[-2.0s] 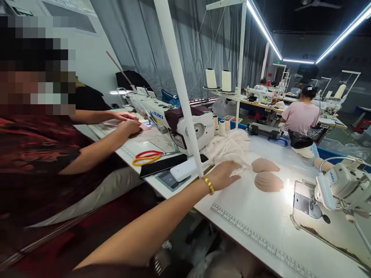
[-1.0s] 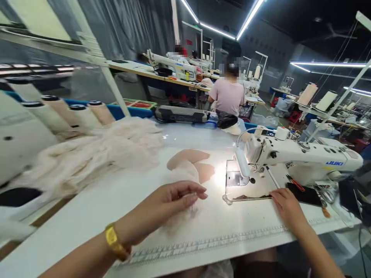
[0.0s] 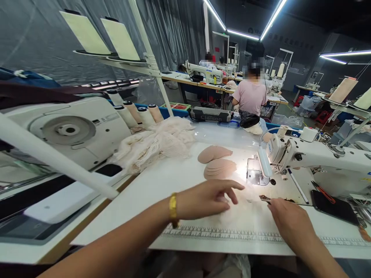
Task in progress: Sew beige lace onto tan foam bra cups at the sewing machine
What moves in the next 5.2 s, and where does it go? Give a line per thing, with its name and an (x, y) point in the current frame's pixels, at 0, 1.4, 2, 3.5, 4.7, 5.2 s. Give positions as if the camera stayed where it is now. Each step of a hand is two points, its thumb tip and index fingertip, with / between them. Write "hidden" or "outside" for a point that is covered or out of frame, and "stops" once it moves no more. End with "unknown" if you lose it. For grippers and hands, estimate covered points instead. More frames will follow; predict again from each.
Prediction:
beige lace piece: (243, 214) (248, 218) (240, 200) (243, 199) (234, 180) (234, 177)
tan foam bra cup: (214, 153) (214, 153) (218, 153) (249, 193) (254, 191) (255, 190)
dark metal thread snips: (268, 200) (292, 188) stops
left hand: (227, 209)/(243, 192) (251, 204)/(239, 205) (209, 156)/(212, 151) (245, 198)/(238, 192) (250, 193)/(247, 197) (252, 192)/(252, 193)
right hand: (273, 207)/(272, 213) (257, 202)/(260, 205) (255, 187)/(256, 196) (266, 197)/(262, 195) (265, 196)/(255, 198) (267, 194)/(257, 192)

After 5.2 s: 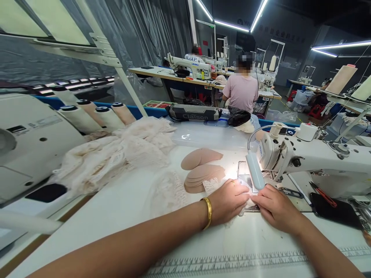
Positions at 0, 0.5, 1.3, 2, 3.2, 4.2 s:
beige lace piece: (223, 185) (247, 197) (233, 187) (219, 213) (249, 240) (253, 221)
tan foam bra cup: (248, 199) (251, 197) (246, 200) (233, 243) (254, 211) (255, 200)
left hand: (245, 202)/(246, 203) (249, 192)/(248, 192) (240, 199)/(249, 197) (230, 209)/(236, 205) (234, 228)/(237, 241) (243, 213)/(243, 217)
right hand: (262, 203)/(251, 202) (263, 195)/(257, 198) (255, 196)/(255, 192) (252, 230)/(262, 200) (260, 202)/(257, 210) (269, 194)/(258, 196)

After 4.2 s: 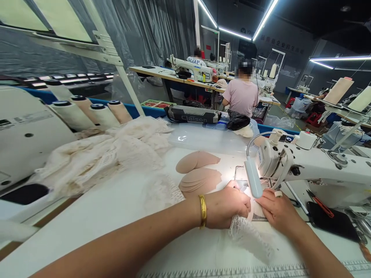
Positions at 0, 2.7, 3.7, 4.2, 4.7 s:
beige lace piece: (249, 232) (251, 209) (252, 204) stops
tan foam bra cup: (253, 208) (254, 205) (254, 199) stops
left hand: (239, 222)/(238, 227) (234, 213)/(240, 212) (244, 196)/(241, 203) unknown
right hand: (266, 202)/(255, 204) (267, 200)/(258, 203) (267, 200)/(256, 192) (268, 195)/(262, 192) (269, 198)/(261, 195)

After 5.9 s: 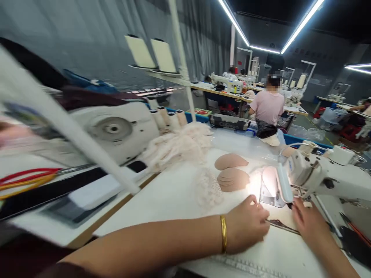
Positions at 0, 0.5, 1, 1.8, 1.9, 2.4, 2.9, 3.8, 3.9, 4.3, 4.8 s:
beige lace piece: (208, 190) (199, 192) (242, 230) (247, 224) (247, 224) (250, 235) (255, 190) (252, 184) (252, 184) (253, 183) (264, 206)
tan foam bra cup: (234, 179) (234, 179) (234, 179) (237, 179) (236, 172) (256, 221) (265, 201) (267, 206) (267, 206) (268, 206) (270, 207)
left hand: (261, 226)/(259, 226) (211, 209)/(211, 216) unknown
right hand: (295, 207)/(290, 202) (271, 232)/(265, 223) (262, 212)/(261, 221) (272, 202)/(267, 208) (274, 203)/(268, 207) (273, 223)/(274, 208) (282, 219)/(276, 211) (283, 216)/(271, 211) (283, 216)/(271, 211) (284, 216)/(271, 211) (283, 214)/(273, 208)

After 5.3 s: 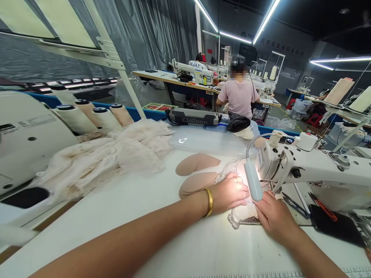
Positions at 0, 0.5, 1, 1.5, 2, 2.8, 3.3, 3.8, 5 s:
beige lace piece: (241, 207) (242, 208) (241, 206) (240, 203) (217, 225) (215, 226) (223, 224) (230, 215) (254, 239)
tan foam bra cup: (246, 208) (247, 208) (246, 207) (243, 205) (225, 235) (234, 234) (239, 229) (239, 225) (256, 214)
left hand: (246, 202)/(245, 203) (246, 200)/(248, 200) (246, 194)/(246, 196) (236, 197)/(242, 201) (215, 215)/(218, 216) (217, 226)/(224, 214) (230, 219)/(236, 213) (235, 217)/(245, 216) (234, 227)/(243, 235)
right hand: (261, 207)/(254, 210) (261, 206)/(254, 209) (262, 206)/(257, 211) (254, 208)/(251, 202) (233, 258)/(236, 237) (245, 239)/(253, 211) (244, 239)/(256, 209) (250, 244)/(262, 208) (265, 204)/(257, 206)

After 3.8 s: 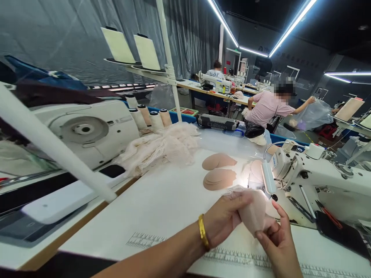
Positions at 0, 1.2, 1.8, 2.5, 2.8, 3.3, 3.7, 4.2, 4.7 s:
beige lace piece: (246, 202) (263, 231) (263, 232) (261, 228) (259, 218) (260, 211) (260, 209) (255, 201) (261, 205)
tan foam bra cup: (254, 211) (265, 210) (265, 211) (263, 208) (262, 202) (261, 194) (260, 192) (258, 194) (264, 201)
left hand: (254, 199)/(260, 202) (246, 217)/(254, 225) (245, 219)/(255, 225) (242, 211)/(252, 220) (243, 204)/(249, 210) (242, 199)/(248, 203) (242, 198)/(250, 202) (250, 204)/(252, 198) (247, 209)/(250, 207)
right hand: (261, 229)/(271, 205) (274, 203)/(266, 204) (274, 204)/(267, 203) (274, 204)/(267, 205) (276, 204)/(267, 206) (280, 201)/(271, 199) (279, 196)/(273, 194) (266, 210)/(262, 202) (281, 200)/(273, 202)

